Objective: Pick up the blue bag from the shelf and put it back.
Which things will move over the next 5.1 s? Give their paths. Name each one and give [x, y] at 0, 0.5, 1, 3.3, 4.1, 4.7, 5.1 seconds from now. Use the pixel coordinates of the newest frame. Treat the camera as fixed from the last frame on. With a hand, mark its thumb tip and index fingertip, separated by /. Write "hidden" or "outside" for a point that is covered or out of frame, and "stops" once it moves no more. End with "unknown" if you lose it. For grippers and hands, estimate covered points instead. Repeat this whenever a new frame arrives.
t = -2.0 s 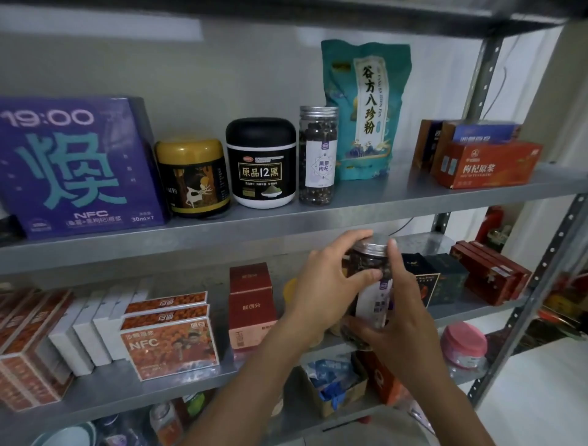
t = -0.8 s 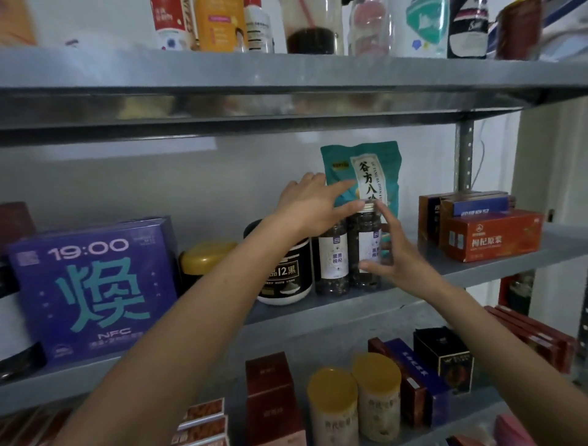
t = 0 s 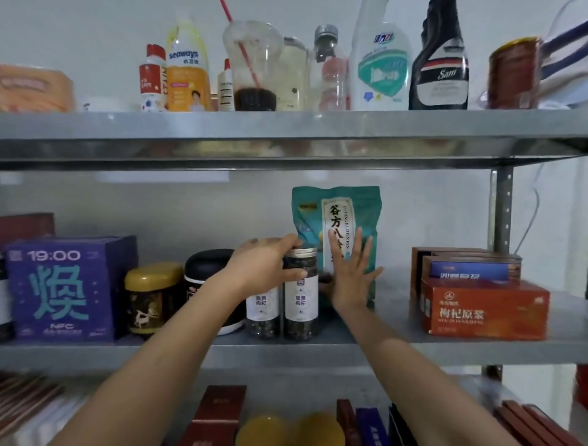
teal blue bag: [336, 244] [337, 248] [354, 239] hidden outside outside outside
right hand: [321, 286]/[337, 231] [313, 278]/[335, 231] [336, 271]/[352, 228] unknown

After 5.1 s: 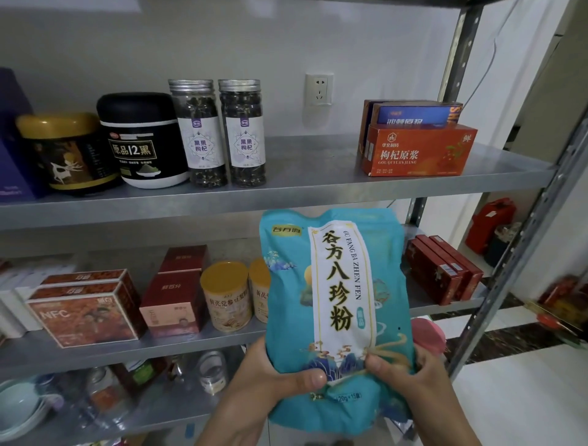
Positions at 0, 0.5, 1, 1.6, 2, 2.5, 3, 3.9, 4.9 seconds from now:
teal blue bag: [336, 317] [337, 319] [339, 321] [335, 326] [340, 325] [372, 279] [325, 281] [360, 262] [374, 237]
left hand: [335, 411]/[326, 338] [328, 401]/[324, 335] [324, 382]/[317, 336] [322, 384]/[315, 336] [320, 375]/[312, 330] [369, 349]/[340, 296] [327, 302]/[327, 285] [347, 348]/[335, 304] [338, 311]/[301, 250]
right hand: [356, 389]/[358, 354] [371, 385]/[353, 342] [369, 385]/[354, 339] [365, 365]/[359, 332] [367, 357]/[362, 331] [358, 312]/[385, 303] [304, 352]/[333, 275] [373, 320]/[367, 295] [369, 326]/[379, 312]

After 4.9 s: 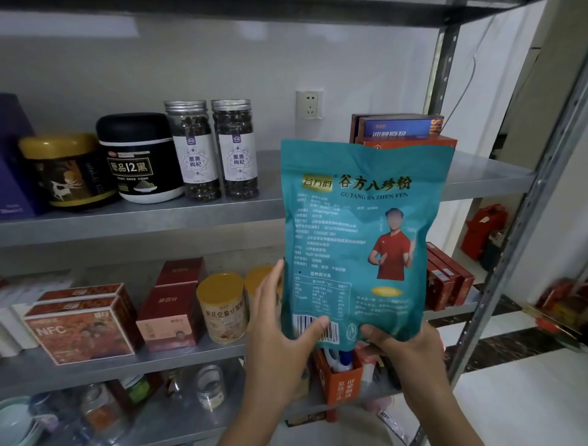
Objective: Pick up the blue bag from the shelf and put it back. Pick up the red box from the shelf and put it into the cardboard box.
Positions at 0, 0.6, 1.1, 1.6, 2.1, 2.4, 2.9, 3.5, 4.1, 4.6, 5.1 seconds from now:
teal blue bag: [361, 244] [323, 268] [281, 249] [331, 229] [362, 120] [344, 79] [288, 114] [274, 112] [278, 119] stops
red box with white lettering: [413, 141] [413, 141] [413, 141] [413, 141] [413, 141] [413, 141] [413, 141] [413, 141] [413, 141] [408, 150] [330, 163]
left hand: [329, 316]/[292, 257] [363, 314]/[312, 254] [295, 281]/[292, 257] [316, 258]/[318, 232] [253, 88]/[242, 50] [247, 109]/[241, 98] [251, 109]/[238, 108] [247, 107]/[237, 106] [247, 105]/[239, 108] [264, 120]/[242, 76] [321, 191]/[301, 164]
right hand: [360, 330]/[370, 316] [331, 354]/[349, 311] [300, 355]/[308, 300] [361, 294]/[338, 257] [351, 190]/[356, 165] [323, 139]/[336, 120] [290, 156]/[292, 139] [282, 154]/[295, 138] [397, 150]/[402, 133] [362, 171]/[373, 140] [325, 188]/[336, 143]

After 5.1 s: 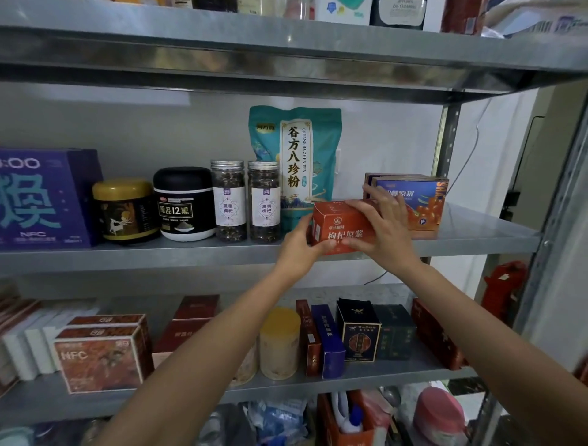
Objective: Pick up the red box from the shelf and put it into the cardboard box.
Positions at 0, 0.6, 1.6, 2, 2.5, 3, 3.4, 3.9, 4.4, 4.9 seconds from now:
red box with white lettering: [347, 226] [349, 311] [329, 387] [323, 384] [321, 389] [325, 385] [353, 402] [351, 395] [399, 383] [436, 411]
left hand: [336, 239]/[319, 214] [309, 312]/[304, 316] [341, 441]/[320, 345] [327, 430]/[306, 327] outside/[331, 347] [282, 375]/[285, 358] outside/[345, 358] outside/[349, 367] outside/[388, 408] [435, 418]/[428, 420]
right hand: [340, 237]/[351, 199] [379, 336]/[382, 278] outside/[355, 340] outside/[351, 361] outside/[344, 357] outside/[379, 369] outside/[363, 371] outside/[364, 372] [387, 401]/[427, 356] [483, 435]/outside

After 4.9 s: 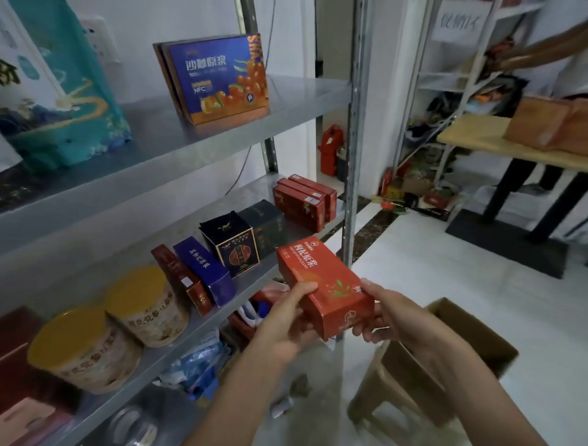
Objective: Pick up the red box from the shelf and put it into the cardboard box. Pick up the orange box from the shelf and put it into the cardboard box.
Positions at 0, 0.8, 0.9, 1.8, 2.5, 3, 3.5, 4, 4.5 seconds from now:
red box with white lettering: [324, 286] [450, 326] [445, 327] [471, 344] [460, 353] [464, 363] [478, 368] [487, 355] hidden
left hand: [324, 287]/[318, 287] [439, 341]/[434, 299] [446, 327]/[436, 294] [430, 317]/[422, 300] [406, 336]/[408, 309] [406, 343]/[421, 307] [409, 343]/[418, 310] [360, 330]/[345, 310] [266, 265]/[246, 226]
right hand: [359, 277]/[345, 304] [487, 321]/[467, 358] [500, 323]/[462, 349] [460, 348]/[483, 363] [435, 381]/[441, 355] [455, 398]/[448, 378] [446, 392]/[454, 374] [430, 347]/[438, 334] [318, 256]/[324, 231]

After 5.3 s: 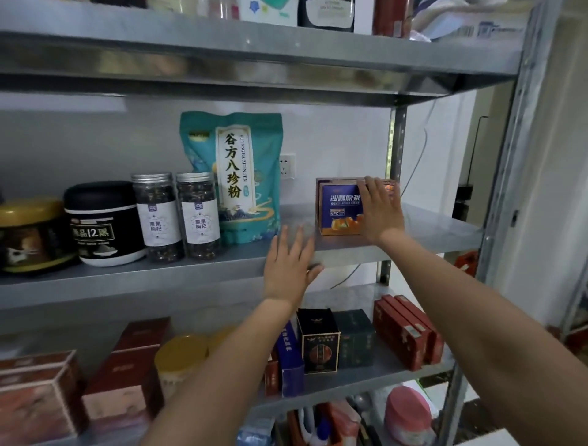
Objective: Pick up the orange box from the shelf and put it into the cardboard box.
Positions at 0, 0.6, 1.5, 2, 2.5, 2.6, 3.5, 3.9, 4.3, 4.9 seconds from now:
orange and blue box: [356, 208] [361, 232] [371, 382] [379, 408] [392, 445] [400, 445] outside outside outside [413, 445]
left hand: [321, 263]/[309, 232] [324, 259]/[300, 217] [332, 370]/[334, 385] [365, 444]/[369, 384] outside/[374, 419] outside/[381, 428] outside/[382, 414] [377, 408]/[369, 364] [370, 399]/[376, 372] [411, 426]/[395, 367]
right hand: [356, 213]/[363, 177] [375, 244]/[380, 218] [393, 385]/[383, 367] [377, 381]/[378, 383] [419, 376]/[406, 371] [429, 369]/[413, 368] [426, 400]/[420, 386] [423, 405]/[417, 404] [423, 406]/[410, 403] [433, 415]/[454, 410]

